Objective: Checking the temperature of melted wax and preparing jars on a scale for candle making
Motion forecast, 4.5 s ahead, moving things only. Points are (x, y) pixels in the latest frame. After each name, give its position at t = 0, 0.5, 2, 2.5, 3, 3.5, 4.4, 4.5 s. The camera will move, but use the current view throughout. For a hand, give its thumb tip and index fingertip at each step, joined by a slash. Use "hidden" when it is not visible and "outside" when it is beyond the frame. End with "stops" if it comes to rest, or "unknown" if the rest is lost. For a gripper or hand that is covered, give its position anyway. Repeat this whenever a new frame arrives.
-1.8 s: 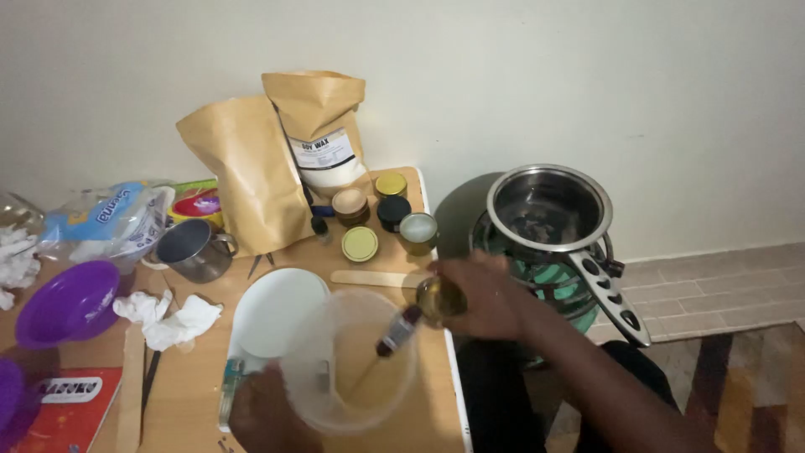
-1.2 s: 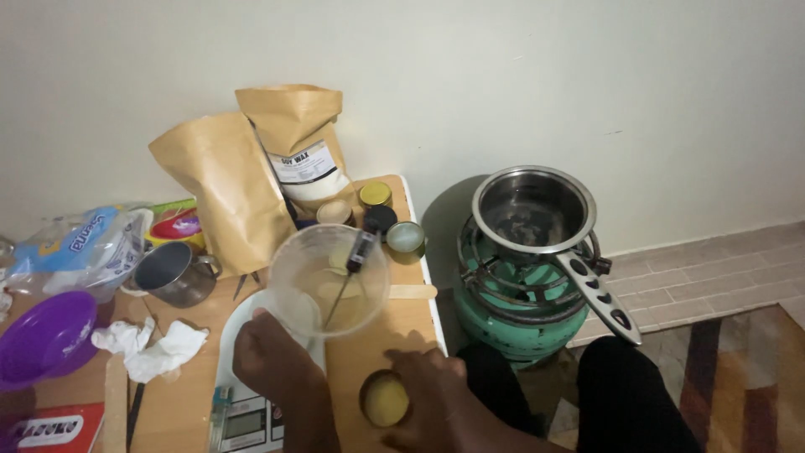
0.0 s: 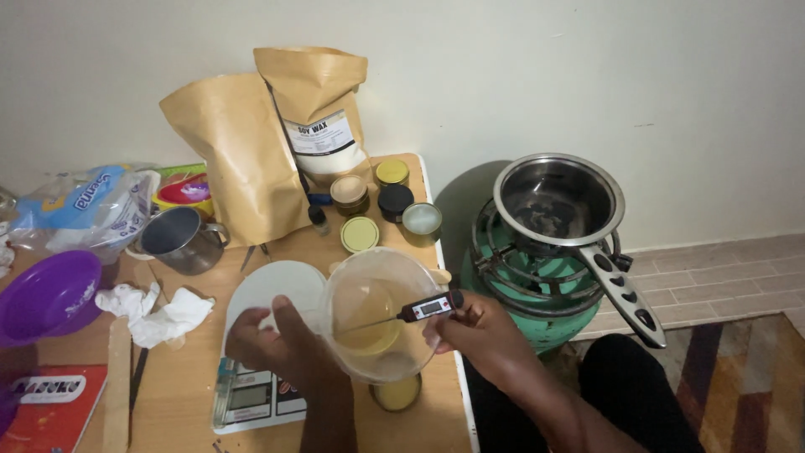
clear plastic measuring jug: (379, 316) (373, 317) (351, 305) (350, 324) (356, 329) (367, 325) (363, 317) (361, 317)
digital probe thermometer: (413, 313) (407, 317) (412, 322) (454, 340) (443, 356) (438, 361) stops
left hand: (278, 306)/(267, 315) (254, 312)/(271, 320) (312, 291)/(304, 270) (321, 303)/(320, 276) (334, 311)/(329, 285) (327, 324)/(337, 285) (322, 333)/(336, 288) (322, 331)/(337, 287)
right hand: (434, 319)/(428, 325) (433, 333)/(426, 336) (439, 324)/(434, 302) (490, 353)/(484, 327) (474, 376)/(469, 347) (461, 382)/(454, 354) stops

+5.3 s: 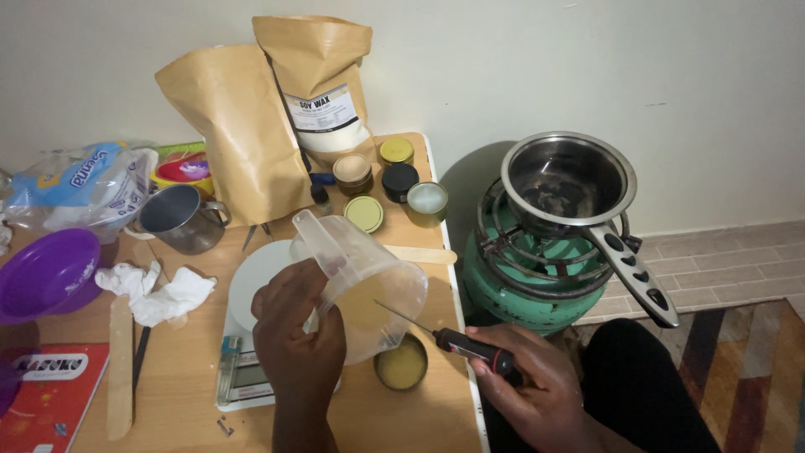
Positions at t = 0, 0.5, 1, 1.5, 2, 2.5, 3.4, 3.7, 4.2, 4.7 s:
clear plastic measuring jug: (362, 288) (362, 285) (363, 282) (362, 279) (362, 277) (368, 276) (369, 294) (371, 294) (363, 295) (359, 305)
digital probe thermometer: (449, 340) (451, 340) (454, 341) (454, 339) (453, 339) (456, 340) (464, 346) (466, 348) (477, 351) (472, 354)
left hand: (323, 314)/(337, 263) (321, 315)/(339, 267) (323, 315)/(346, 273) (320, 318)/(349, 280) (326, 321)/(355, 281) (334, 322)/(361, 291) (347, 356)/(372, 320) (343, 367)/(379, 327) (358, 375)/(391, 332) (344, 374)/(384, 361)
right hand: (476, 363)/(468, 335) (479, 363)/(474, 334) (481, 364)/(474, 337) (483, 363)/(476, 335) (483, 364)/(479, 334) (487, 368)/(483, 334) (500, 373)/(495, 341) (499, 374)/(491, 344) (510, 379)/(504, 347) (508, 384)/(500, 350)

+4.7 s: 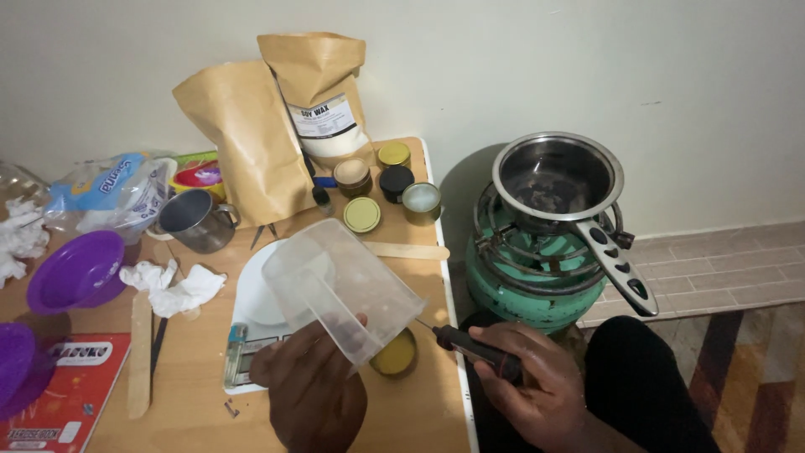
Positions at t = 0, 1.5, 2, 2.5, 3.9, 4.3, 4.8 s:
clear plastic measuring jug: (342, 289) (355, 298) (353, 297) (352, 297) (348, 299) (353, 301) (363, 301)
digital probe thermometer: (449, 337) (469, 351) (469, 351) (466, 350) (468, 351) (470, 351) (464, 348)
left hand: (327, 351)/(364, 341) (336, 368)/(371, 362) (336, 366)/(364, 360) (331, 367)/(369, 354) (327, 373)/(348, 350) (324, 369)/(357, 349) (341, 369)/(372, 351)
right hand: (481, 365)/(475, 334) (504, 384)/(499, 349) (503, 385)/(497, 348) (500, 382)/(495, 347) (500, 383)/(495, 346) (502, 384)/(499, 348) (491, 383)/(488, 344)

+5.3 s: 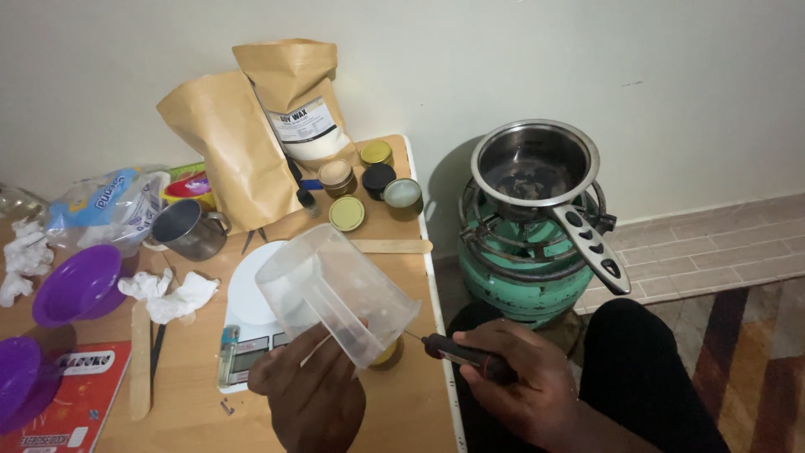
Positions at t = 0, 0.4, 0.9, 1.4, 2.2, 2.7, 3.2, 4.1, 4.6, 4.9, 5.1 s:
digital probe thermometer: (438, 346) (446, 363) (442, 357) (441, 360) (441, 360) (443, 359) stops
left hand: (325, 357)/(354, 352) (324, 357)/(358, 351) (328, 357)/(359, 354) (327, 356)/(355, 352) (332, 360)/(359, 347) (324, 361)/(348, 339) (329, 361)/(353, 353) (324, 359)/(363, 347) (330, 351)/(362, 337) (320, 352)/(356, 337) (300, 353)/(336, 324)

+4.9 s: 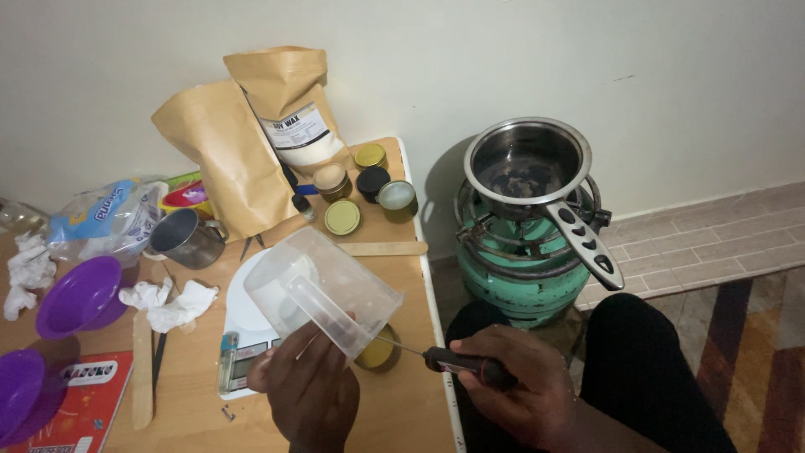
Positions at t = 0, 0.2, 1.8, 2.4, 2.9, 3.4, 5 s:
clear plastic measuring jug: (323, 291) (325, 292) (310, 296) (317, 324) (319, 334) (154, 326) (140, 316)
digital probe thermometer: (438, 360) (438, 359) (441, 360) (452, 326) (368, 307) (371, 317) (303, 431)
left hand: (310, 357)/(347, 341) (295, 358)/(331, 328) (318, 371)/(334, 316) (287, 350)/(255, 317) (295, 359)/(264, 315) (124, 370)/(122, 356) (384, 413)/(372, 433)
right hand: (462, 374)/(456, 347) (462, 374)/(455, 348) (467, 371)/(458, 348) (496, 320)/(480, 303) (375, 302)/(374, 285) (415, 307)/(407, 299) (419, 341)/(418, 304)

